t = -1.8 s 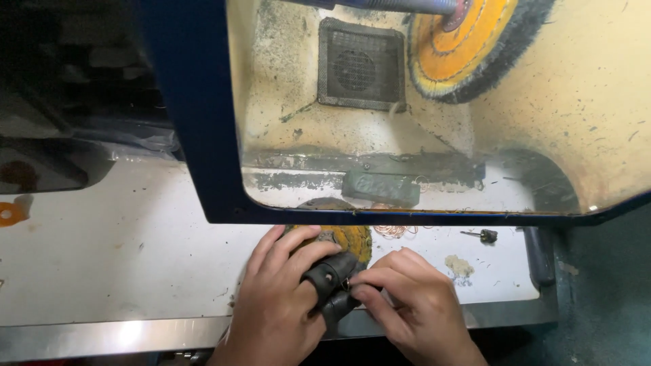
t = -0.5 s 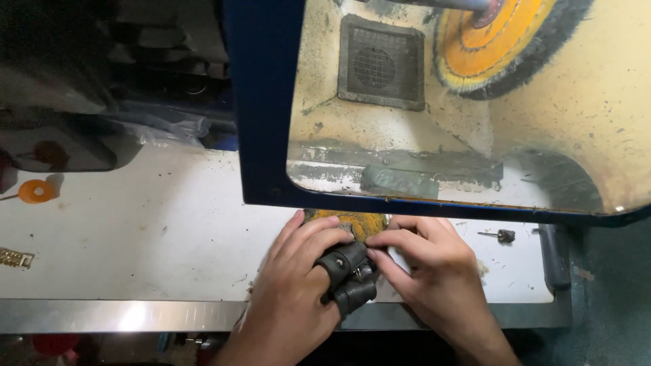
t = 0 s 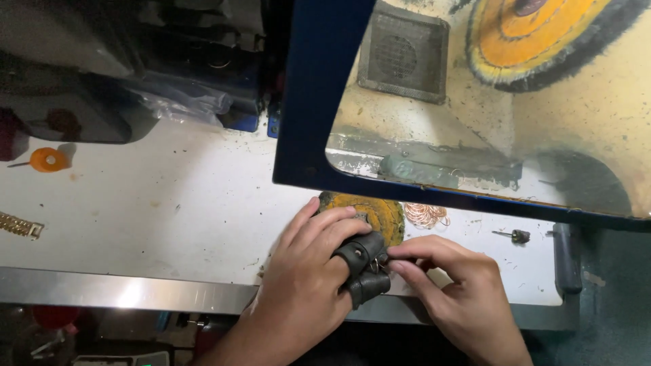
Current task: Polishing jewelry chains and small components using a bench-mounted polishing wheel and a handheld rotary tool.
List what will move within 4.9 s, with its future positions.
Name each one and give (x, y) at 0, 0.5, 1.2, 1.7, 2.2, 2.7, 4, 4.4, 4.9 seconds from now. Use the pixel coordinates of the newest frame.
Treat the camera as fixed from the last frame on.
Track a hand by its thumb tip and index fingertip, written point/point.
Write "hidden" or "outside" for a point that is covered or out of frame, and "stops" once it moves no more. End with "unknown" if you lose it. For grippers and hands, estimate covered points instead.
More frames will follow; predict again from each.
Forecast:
small bunch of copper rings: (376, 264) (381, 267) (375, 263) (384, 259) hidden hidden (391, 267) (387, 265) (385, 262)
left hand: (368, 275)/(369, 248) (357, 276)/(362, 260) (358, 272)/(367, 251) (365, 275)/(372, 240) (379, 319)/(372, 274) (371, 309)/(383, 281) (367, 295)/(376, 240) (363, 279)/(377, 252) (352, 282)/(365, 262)
right hand: (394, 265)/(389, 255) (401, 277)/(421, 256) (383, 270)/(400, 244) (391, 269)/(403, 250) (393, 270)/(388, 246) (402, 285)/(388, 255) (398, 270)/(411, 250) (388, 269)/(413, 260) (390, 278)/(406, 253)

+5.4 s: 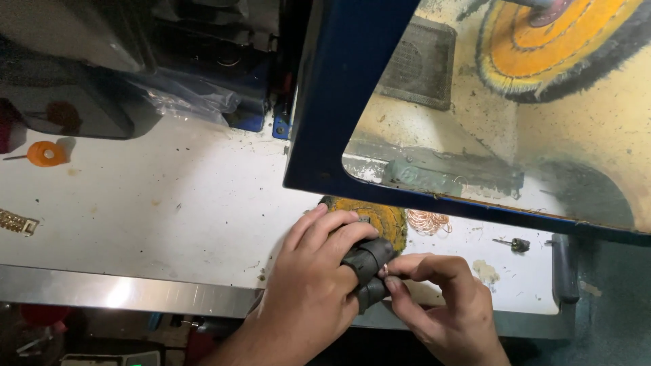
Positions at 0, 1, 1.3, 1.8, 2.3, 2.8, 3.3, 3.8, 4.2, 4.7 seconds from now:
small bunch of copper rings: (386, 270) (383, 267) (384, 268) (382, 270) (385, 268) (386, 270) (381, 256) (388, 261) stops
left hand: (357, 286)/(367, 272) (372, 278)/(369, 264) (368, 276)/(376, 258) (373, 273)/(379, 254) (370, 273)/(382, 258) (358, 276)/(365, 265) (349, 279)/(365, 239) (352, 279)/(363, 228) (350, 280)/(370, 249) (357, 282)/(366, 253)
right hand: (392, 288)/(416, 274) (406, 273)/(384, 267) (398, 280)/(386, 266) (409, 282)/(390, 266) (404, 281)/(384, 270) (404, 267)/(400, 250) (413, 246)/(410, 230) (388, 265)/(392, 257) (380, 280)/(403, 271) (417, 254)/(416, 237)

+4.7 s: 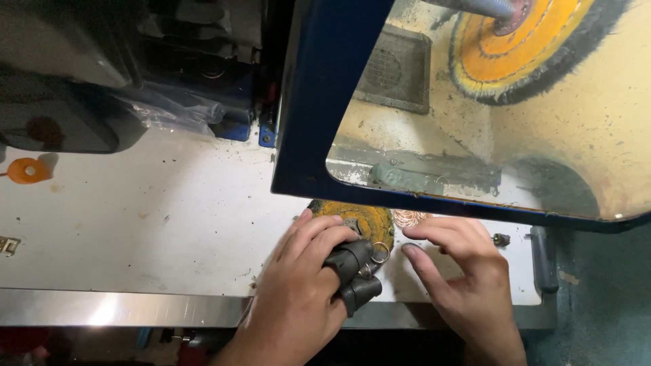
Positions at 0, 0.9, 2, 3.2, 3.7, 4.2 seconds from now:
left hand: (346, 284)/(354, 256) (344, 279)/(356, 255) (350, 283)/(351, 269) (346, 281)/(349, 276) (339, 281)/(349, 275) (342, 279)/(356, 263)
right hand: (402, 253)/(401, 237) (385, 263)/(387, 256) (374, 268)/(376, 270) (372, 282)/(369, 281) (370, 279)/(370, 273) (369, 279)/(371, 272)

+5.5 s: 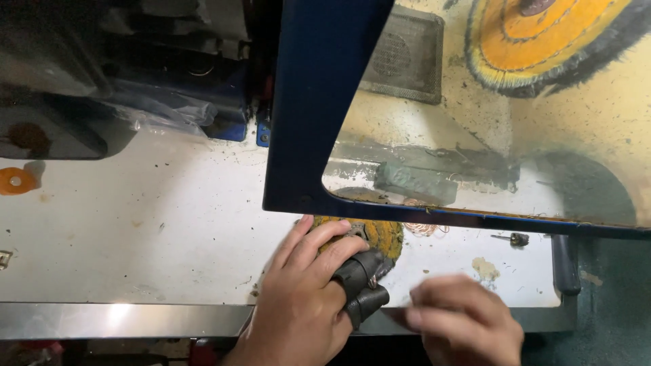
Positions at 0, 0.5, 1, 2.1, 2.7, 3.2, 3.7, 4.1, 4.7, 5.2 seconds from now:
small bunch of copper rings: (373, 282) (381, 280) (376, 279) (405, 267) (386, 278) stops
handheld rotary tool: hidden hidden hidden (453, 256) (439, 284) (428, 280) stops
left hand: (358, 292)/(369, 271) (366, 292)/(378, 265) (371, 294)/(367, 273) (408, 285)/(407, 256) (362, 290)/(387, 273) (362, 288)/(392, 266) (350, 290)/(391, 266) stops

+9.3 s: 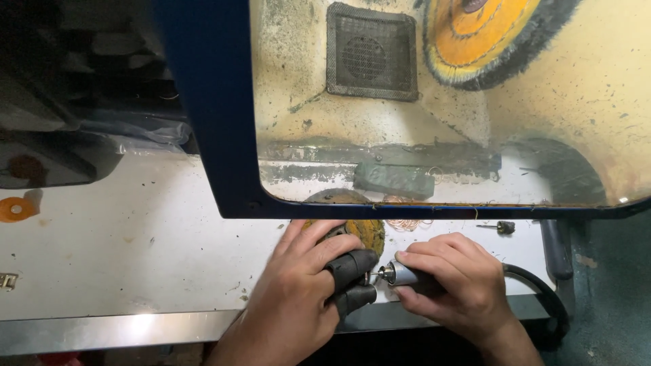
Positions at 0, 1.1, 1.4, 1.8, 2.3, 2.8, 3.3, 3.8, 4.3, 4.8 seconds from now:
small bunch of copper rings: (366, 278) (366, 282) (366, 291) (261, 230) (275, 223) stops
handheld rotary tool: (409, 276) (486, 262) (495, 260) hidden hidden hidden hidden hidden hidden hidden
small copper ring: hidden hidden hidden hidden hidden hidden hidden (409, 247) (374, 250) (369, 264)
left hand: (345, 284)/(365, 266) (349, 290)/(359, 280) (357, 304)/(364, 269) (265, 249)/(239, 216) (260, 258)/(223, 207) (257, 261)/(229, 225) (245, 265)/(229, 232) (260, 270)/(241, 223) (301, 296)/(283, 248) (358, 288)/(357, 259)
right hand: (395, 286)/(399, 257) (459, 265)/(483, 244) (468, 259)/(498, 241) unknown

